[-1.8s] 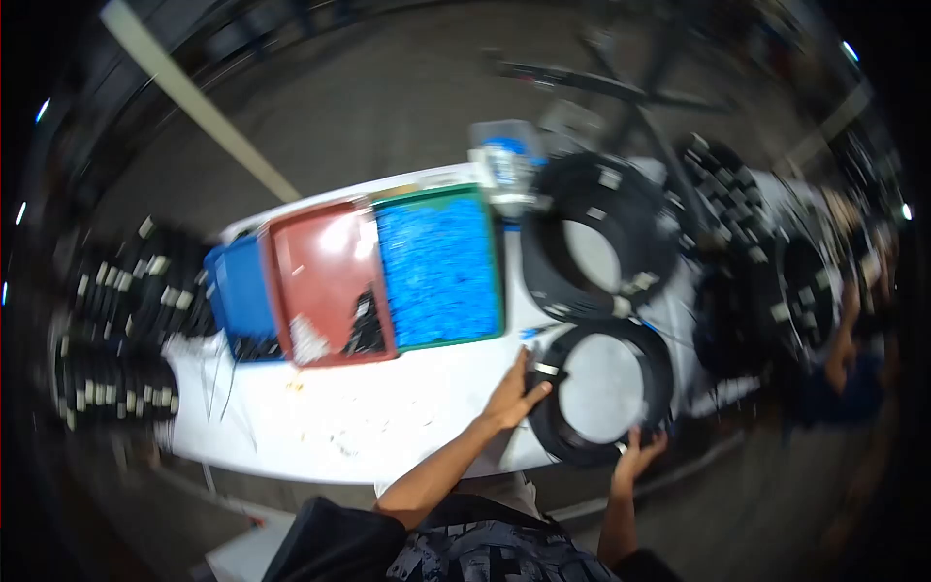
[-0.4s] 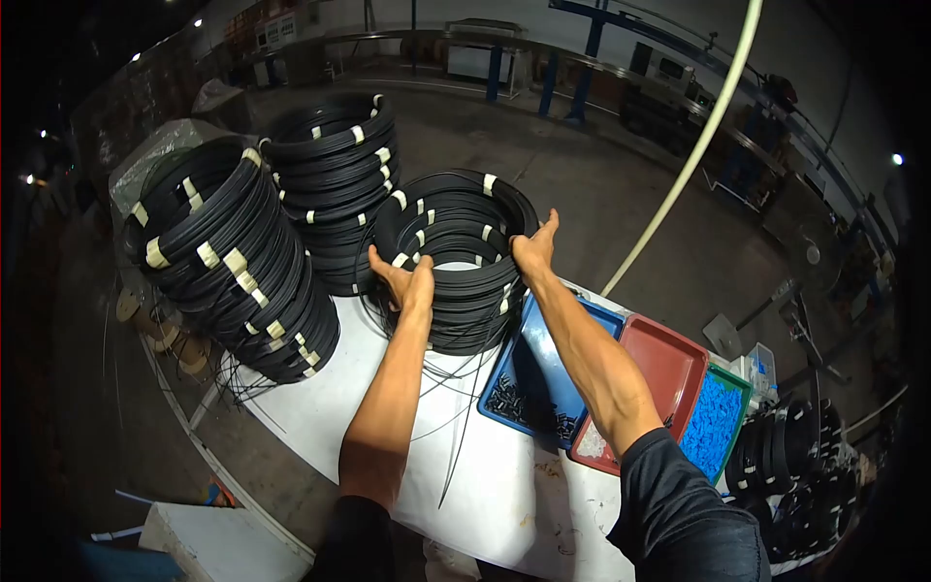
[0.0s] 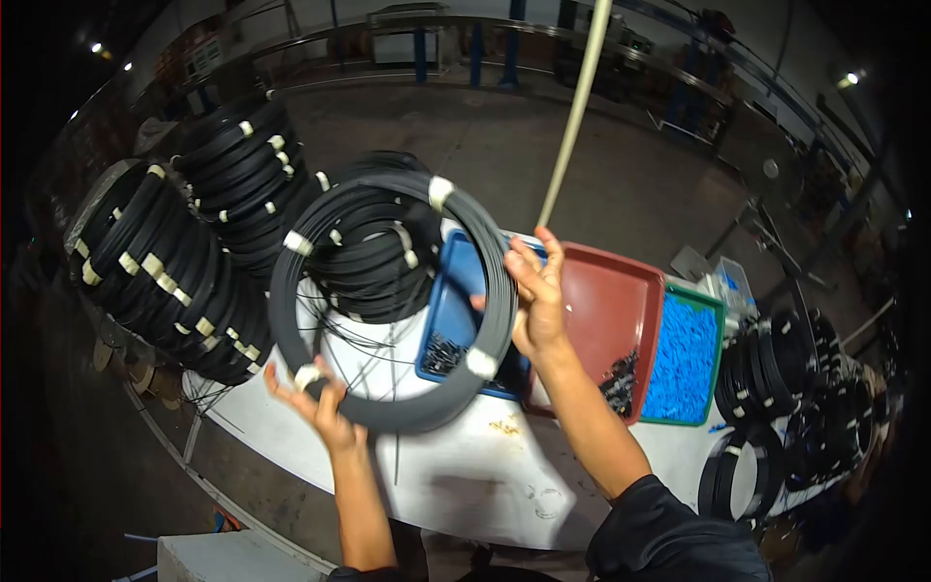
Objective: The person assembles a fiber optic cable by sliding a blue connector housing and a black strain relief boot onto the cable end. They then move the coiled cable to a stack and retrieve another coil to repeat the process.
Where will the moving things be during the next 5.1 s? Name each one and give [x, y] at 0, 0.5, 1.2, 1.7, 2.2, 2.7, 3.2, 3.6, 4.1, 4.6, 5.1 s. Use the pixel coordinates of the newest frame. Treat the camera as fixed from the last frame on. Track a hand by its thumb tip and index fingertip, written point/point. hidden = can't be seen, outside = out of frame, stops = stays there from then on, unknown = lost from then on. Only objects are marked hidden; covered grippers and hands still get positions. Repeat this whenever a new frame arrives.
taped black cable coil with loose ends: [393, 300] [523, 509] [554, 520] [545, 511] [549, 521] [552, 523] [555, 524] [554, 523] stops
left hand: [336, 388]/[273, 361] [462, 541]/[411, 501] [510, 491]/[546, 451] [495, 495]/[492, 487] [459, 541]/[459, 539] [473, 546]/[457, 537] [448, 540]/[434, 534] [424, 544]/[416, 538] [464, 518]/[464, 505] stops
right hand: [509, 254]/[540, 230] [588, 516]/[576, 504] [570, 570]/[556, 559] outside [601, 447]/[606, 440] [597, 438]/[599, 432] [603, 437]/[607, 434] [619, 439]/[622, 437] [648, 436]/[646, 430] [561, 444]/[554, 436] [514, 475]/[515, 440]

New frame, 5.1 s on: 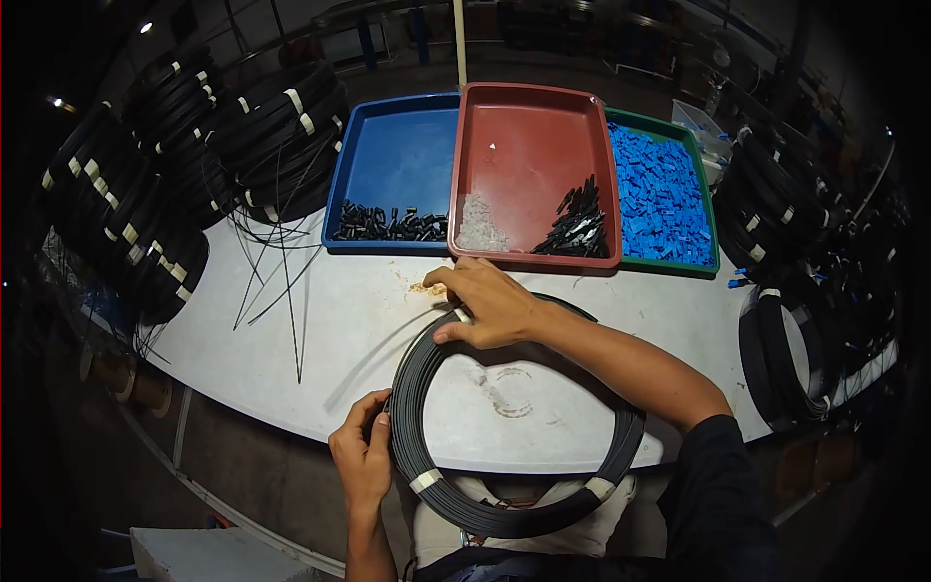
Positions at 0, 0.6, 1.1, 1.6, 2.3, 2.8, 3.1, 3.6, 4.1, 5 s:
taped black cable coil with loose ends: [516, 415] [523, 418] [533, 432] [542, 413] [544, 406] [539, 404] [535, 396] [524, 377] stops
left hand: [382, 415]/[385, 394] [442, 468]/[387, 398] [445, 402]/[478, 320] [486, 342]/[541, 298] [504, 320]/[553, 283] [525, 330]/[551, 281] [536, 331]/[552, 278] [357, 228]/[367, 219] [360, 212]/[372, 197] [384, 216]/[381, 211]
right hand: [441, 338]/[432, 282] [462, 331]/[465, 303] [580, 318]/[591, 318] [632, 314]/[626, 304] [572, 181]/[569, 183] [550, 264]/[551, 261] [556, 273]/[557, 271] stops

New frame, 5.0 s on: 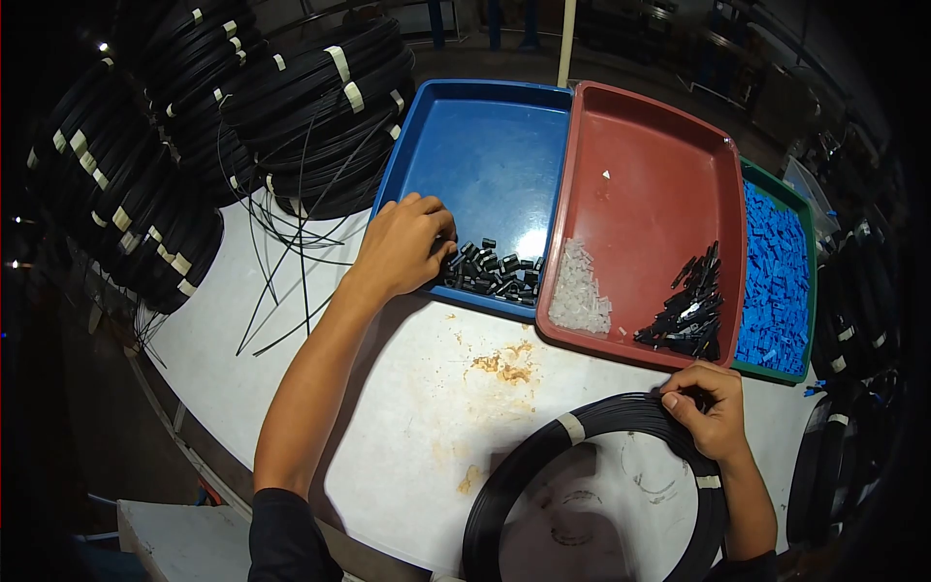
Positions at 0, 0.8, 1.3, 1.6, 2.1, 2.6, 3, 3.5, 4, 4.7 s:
taped black cable coil with loose ends: [594, 506] [602, 511] [620, 538] [639, 540] [650, 541] stops
short black strain relief boot: [441, 240] [506, 241] [674, 356] [692, 377] [687, 400] [686, 403] [684, 408] [687, 412] [694, 416] [692, 428]
left hand: [449, 247]/[446, 238] [508, 247]/[501, 235] [669, 365]/[669, 340] [689, 386]/[684, 367] [680, 412]/[680, 395] [678, 412]/[682, 396] [674, 414]/[679, 401] [678, 422]/[681, 406] [677, 417]/[682, 404] [680, 431]/[689, 421]
right hand: [666, 397]/[667, 393] [669, 393]/[671, 390] [723, 395]/[721, 399] [722, 397]/[721, 398] [723, 412]/[728, 411] [719, 413]/[723, 412] [721, 419]/[726, 418] [715, 417]/[720, 414] [707, 422]/[712, 415] [699, 436]/[701, 424]

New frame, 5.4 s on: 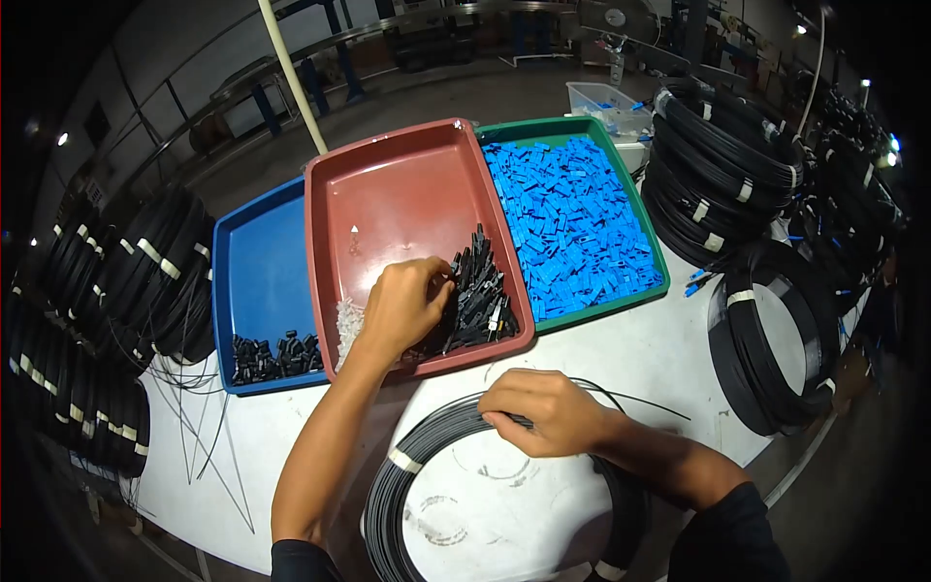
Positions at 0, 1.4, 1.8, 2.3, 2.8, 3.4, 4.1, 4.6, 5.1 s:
taped black cable coil with loose ends: [505, 509] [498, 536] stops
slim black connector body: hidden [451, 402] [454, 403] [460, 405] [467, 410] [466, 415] [446, 421] [433, 430] [431, 431]
left hand: [451, 286]/[448, 274] [452, 420]/[450, 378] [455, 426]/[452, 388] [448, 420]/[441, 396] [450, 424]/[451, 413] [455, 430]/[456, 420] [460, 427]/[455, 409] [457, 431]/[449, 415] [452, 430]/[444, 420]

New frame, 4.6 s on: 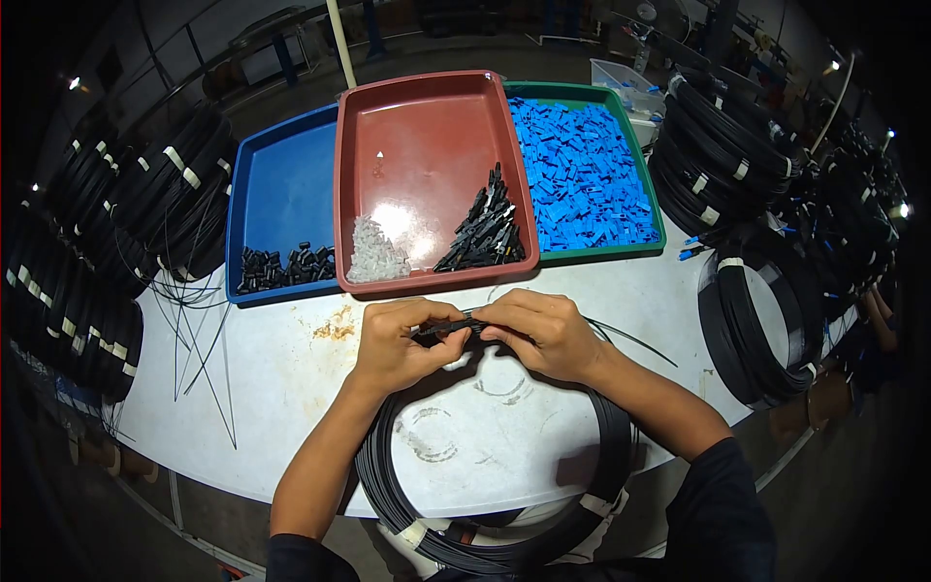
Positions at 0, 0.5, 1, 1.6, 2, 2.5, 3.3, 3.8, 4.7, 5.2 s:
slim black connector body: [441, 329] [438, 328] [440, 329] [447, 331] [472, 315] [473, 324] stops
left hand: [463, 332]/[457, 315] [458, 330]/[452, 318] [461, 332]/[456, 316] [473, 337]/[471, 320] [464, 327]/[460, 315] [468, 335]/[464, 324] [475, 338]/[472, 329] [475, 335]/[472, 323] [472, 338]/[479, 332] [471, 340]/[467, 332]
right hand: [489, 331]/[481, 316] [499, 321]/[501, 301] [489, 332]/[494, 315] stops

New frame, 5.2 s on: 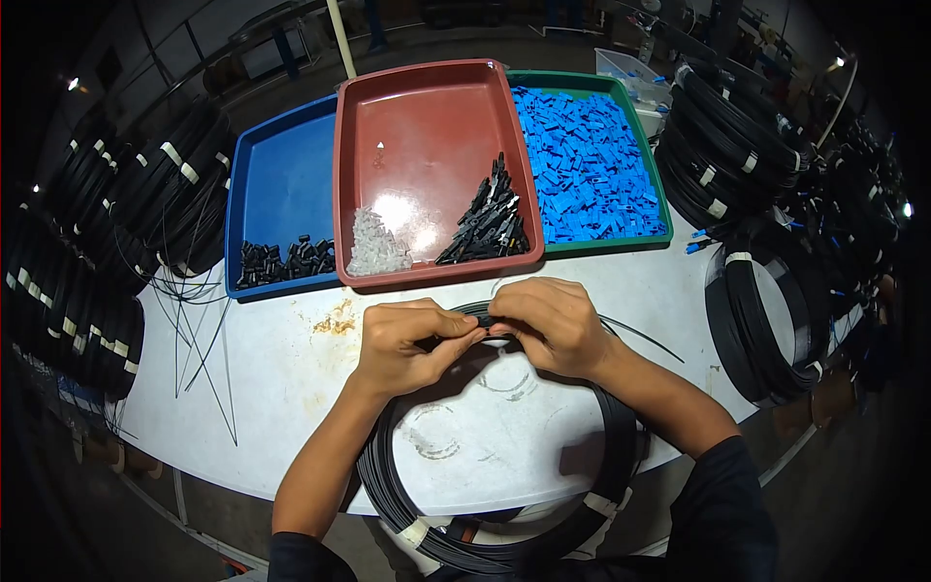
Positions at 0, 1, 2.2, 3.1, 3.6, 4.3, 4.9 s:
taped black cable coil with loose ends: [499, 441] [500, 441] [499, 445] [494, 444] [493, 439] [475, 411] [467, 403]
slim black connector body: [480, 323] [486, 328] [464, 310] [467, 316] [467, 313] [474, 324] [472, 324]
left hand: [474, 335]/[469, 327] [474, 338]/[477, 335] [460, 317]/[415, 313] [465, 326]/[425, 348] [377, 252]/[379, 242] [375, 231]/[393, 226] [379, 239]/[384, 234]
right hand: [499, 321]/[500, 311] [507, 325]/[508, 320] [519, 317]/[480, 305] [513, 328]/[478, 316] [506, 321]/[485, 307] stops

